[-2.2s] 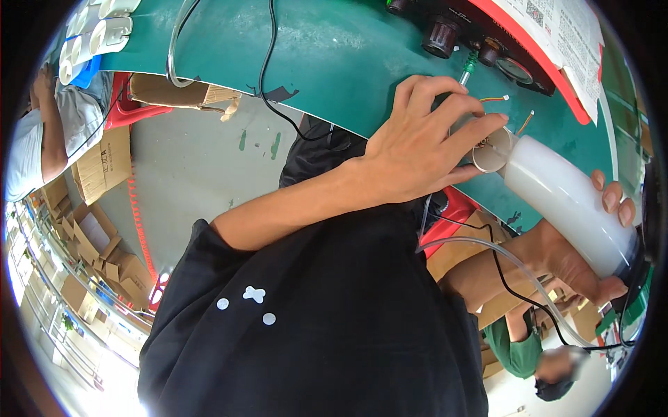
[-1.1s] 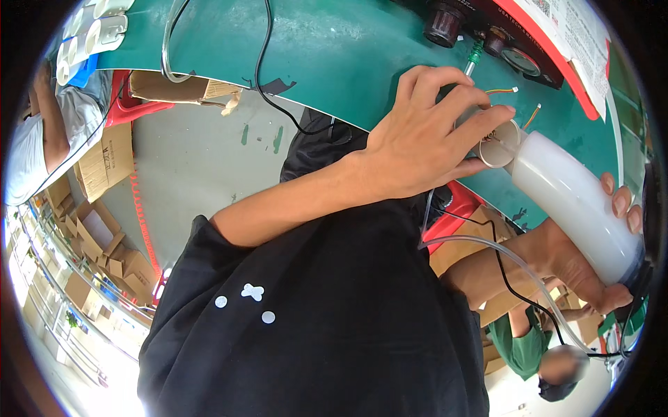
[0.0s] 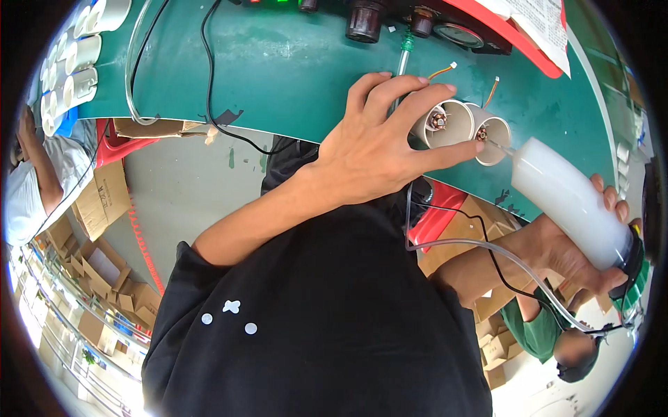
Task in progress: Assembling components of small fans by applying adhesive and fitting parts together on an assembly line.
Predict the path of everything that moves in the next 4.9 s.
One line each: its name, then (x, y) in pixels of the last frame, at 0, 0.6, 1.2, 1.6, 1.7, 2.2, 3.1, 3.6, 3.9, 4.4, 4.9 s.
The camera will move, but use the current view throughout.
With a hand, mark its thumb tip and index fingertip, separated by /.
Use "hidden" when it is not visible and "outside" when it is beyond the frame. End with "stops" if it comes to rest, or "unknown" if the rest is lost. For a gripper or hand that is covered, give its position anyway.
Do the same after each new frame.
white glue dispenser with green cap: (574, 203) (568, 196) (567, 204) (567, 206) (568, 208) (572, 212) (577, 256) (559, 182) stops
white cylindrical fan housing: (447, 123) (447, 123) (447, 123) (447, 123) (447, 123) (447, 123) (418, 128) (431, 132) (431, 122) (436, 129) (428, 111)
left hand: (424, 146)/(470, 146) (421, 145)/(469, 145) (423, 148)/(470, 147) (422, 145)/(471, 145) (423, 145)/(473, 146) (421, 146)/(474, 147) (414, 149)/(433, 94) (424, 160)/(435, 93) (423, 151)/(431, 83) (427, 156)/(435, 92) (410, 143)/(429, 67)
right hand: (611, 297)/(632, 220) (611, 295)/(630, 209) (605, 309)/(618, 218) (602, 316)/(617, 220) (601, 319)/(618, 222) (606, 307)/(621, 233) (601, 275)/(598, 243) (569, 151)/(595, 149) unknown

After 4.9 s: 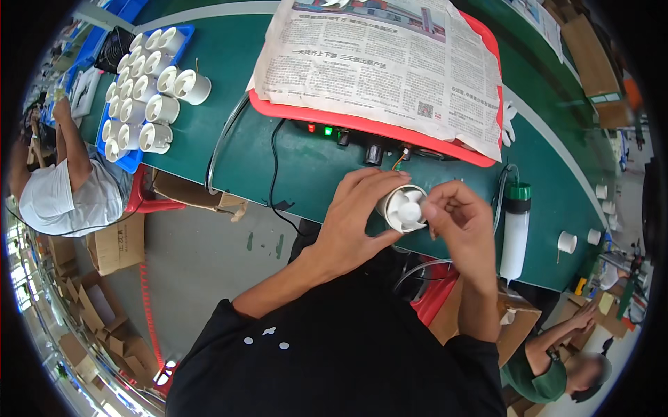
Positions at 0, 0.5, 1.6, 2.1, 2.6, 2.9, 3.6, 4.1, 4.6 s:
white cylindrical fan housing: (404, 207) (414, 224) (265, 179) (122, 154) (104, 142) stops
white cylindrical fan housing: (449, 222) (449, 222) (449, 222) (449, 222) (449, 222) (436, 211) (435, 217) (420, 208) (422, 205)
white fan impeller: (408, 211) (418, 226) (266, 178) (119, 150) (101, 145) stops
white fan impeller: outside outside outside outside outside outside outside outside (342, 7)
left hand: (397, 228)/(403, 182) (399, 240)/(417, 195) (293, 193)/(248, 165) (130, 151)/(113, 152) (129, 149)/(113, 143) (328, 210)/(331, 192) (426, 235)/(441, 199) (422, 225)/(426, 183) (429, 227)/(430, 188)
right hand: (426, 202)/(429, 198) (437, 225)/(443, 235) (483, 232)/(479, 242) (464, 222)/(465, 227) (454, 231)/(452, 233) (451, 216)/(453, 200) (471, 224)/(476, 200) (354, 8)/outside (354, 21)/outside

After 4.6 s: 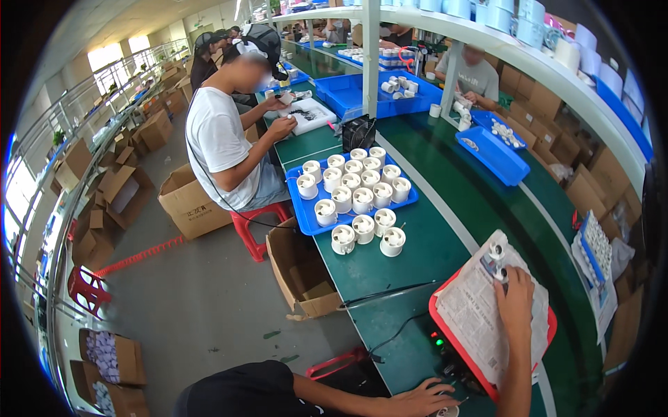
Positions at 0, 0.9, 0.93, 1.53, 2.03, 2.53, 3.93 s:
white cylindrical fan housing: (446, 411) (444, 413) (446, 414) outside (443, 416) (441, 416) (395, 326)
white fan impeller: (501, 274) (492, 302) (494, 304) (497, 301) outside (444, 416) (393, 326)
left hand: outside/(457, 404) outside/(455, 402) outside/(455, 402) outside/(454, 405) outside/(453, 405) outside/(453, 405) (393, 344)/(385, 306)
right hand: (498, 284)/(508, 268) (488, 316)/(492, 305) (488, 317)/(494, 307) (491, 323)/(490, 314) outside outside outside

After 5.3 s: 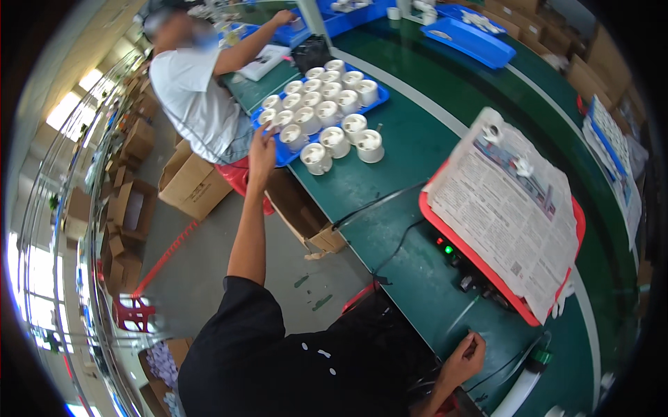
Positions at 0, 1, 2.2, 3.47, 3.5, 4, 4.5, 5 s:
white glue dispenser with green cap: (522, 387) (522, 387) (522, 387) (522, 387) (527, 383) outside (524, 376) (521, 375)
white cylindrical fan housing: hidden outside (577, 399) (456, 345) (457, 346) (467, 345) (473, 350) (474, 350)
white cylindrical fan housing: hidden outside (558, 412) (482, 359) stops
left hand: (270, 139)/(267, 123) (426, 284)/(416, 289) (436, 312)/(433, 309) (445, 352)/(475, 324) (446, 352)/(475, 324) (453, 353)/(480, 326) (455, 356)/(485, 330) (456, 359)/(485, 332)
right hand: (470, 335)/(472, 333) outside (560, 413)/(565, 411) (522, 378)/(547, 376) (523, 376)/(548, 374) unknown

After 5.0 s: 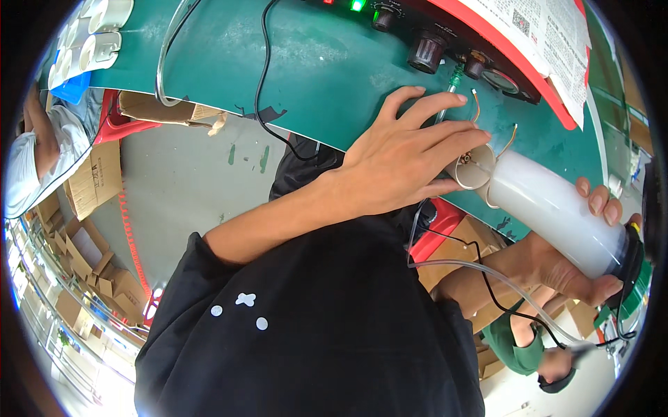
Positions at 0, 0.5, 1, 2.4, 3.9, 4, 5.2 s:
white glue dispenser with green cap: (562, 215) (560, 216) (567, 251) (561, 243) hidden hidden (556, 234)
white cylindrical fan housing: (473, 166) (474, 165) (468, 158) (468, 158) (440, 140) (446, 142) (451, 143)
left hand: (450, 186)/(484, 139) (451, 185)/(485, 139) (443, 175)/(491, 179) (438, 176)/(487, 183) (434, 165)/(458, 107) (437, 166)/(462, 109) (435, 164)/(475, 103)
right hand: (606, 315)/(632, 219) (604, 317)/(616, 222) (583, 346)/(623, 265) (593, 320)/(611, 251) unknown

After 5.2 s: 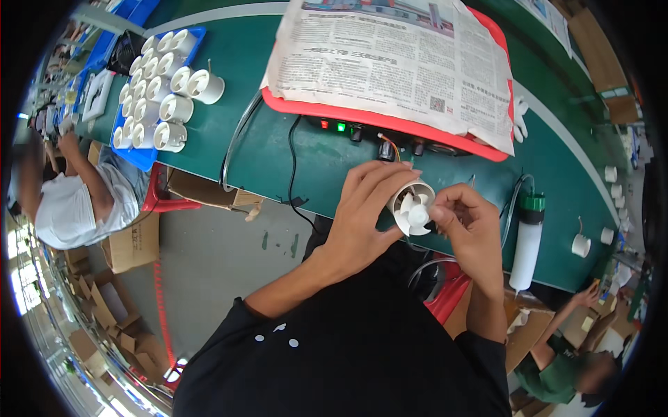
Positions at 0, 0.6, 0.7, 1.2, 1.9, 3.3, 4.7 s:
white cylindrical fan housing: (411, 203) (414, 205) (417, 211) (408, 201) (138, 175) hidden hidden
white cylindrical fan housing: (458, 224) (458, 224) (458, 224) (458, 224) (459, 213) (425, 198) (427, 205)
white fan impeller: (413, 214) (416, 204) (421, 211) (406, 202) (138, 172) hidden hidden
white fan impeller: outside outside outside outside outside outside (461, 195)
left hand: (408, 221)/(416, 173) (411, 225)/(419, 178) (411, 227)/(423, 183) (410, 227)/(410, 195) (148, 165)/(130, 170) (349, 194)/(352, 163) (418, 226)/(428, 186)
right hand: (432, 207)/(437, 205) (449, 208)/(454, 201) (442, 219)/(443, 212) (488, 227)/(483, 234) (454, 209)/(477, 196) (485, 215)/(502, 189) (471, 204)/(472, 199)

